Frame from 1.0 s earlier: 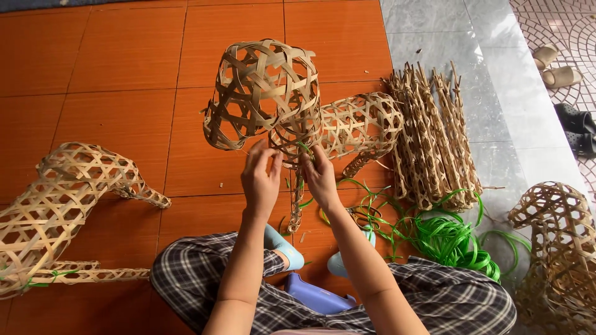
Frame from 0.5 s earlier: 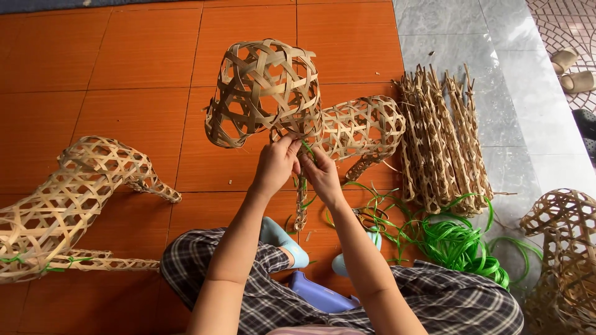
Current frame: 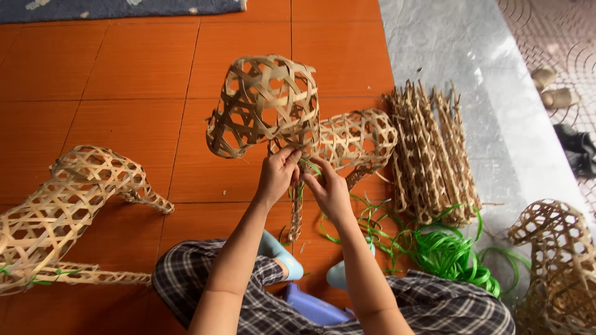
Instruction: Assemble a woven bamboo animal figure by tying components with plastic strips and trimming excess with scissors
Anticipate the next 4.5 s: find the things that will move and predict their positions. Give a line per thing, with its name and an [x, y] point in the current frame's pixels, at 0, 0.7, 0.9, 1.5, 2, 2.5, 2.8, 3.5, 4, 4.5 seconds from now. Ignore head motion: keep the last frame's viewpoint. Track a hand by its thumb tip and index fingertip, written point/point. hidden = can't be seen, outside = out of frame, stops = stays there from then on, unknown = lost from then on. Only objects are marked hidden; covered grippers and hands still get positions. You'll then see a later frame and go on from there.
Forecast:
green plastic tying strip: [310, 168] [301, 187] [299, 190] [302, 195] [301, 194] [301, 192] [299, 196] [278, 188] [295, 196] [292, 199]
left hand: [299, 151]/[306, 151] [302, 154]/[310, 152] [305, 154]/[312, 156] [299, 154]/[297, 152] [300, 156]/[301, 157] [303, 162]/[304, 170] [309, 163]/[310, 166] [307, 167]/[307, 164] [308, 167]/[307, 172] [304, 163]/[307, 162]
right hand: [307, 175]/[312, 161] [316, 158]/[313, 158] [309, 158]/[302, 154] [311, 154]/[304, 148] [310, 155]/[304, 157] [310, 160]/[313, 167] [311, 164]/[311, 169] [311, 163]/[305, 161] [307, 163]/[306, 162] [312, 161]/[303, 157]

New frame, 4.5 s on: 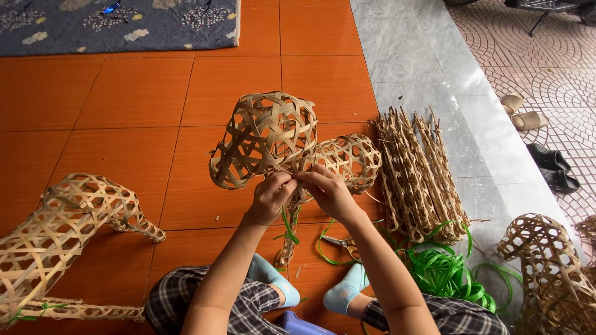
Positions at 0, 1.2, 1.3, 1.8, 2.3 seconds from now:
green plastic tying strip: [286, 219] [269, 216] [277, 216] [294, 205] [354, 197]
left hand: [297, 183]/[299, 183] [299, 191]/[303, 194] [300, 191]/[304, 192] [303, 187]/[306, 187] [299, 191]/[301, 186]
right hand: [304, 181]/[296, 177] [308, 184]/[305, 188] [305, 188]/[304, 191] [308, 192]/[304, 193] [306, 192]/[297, 179]

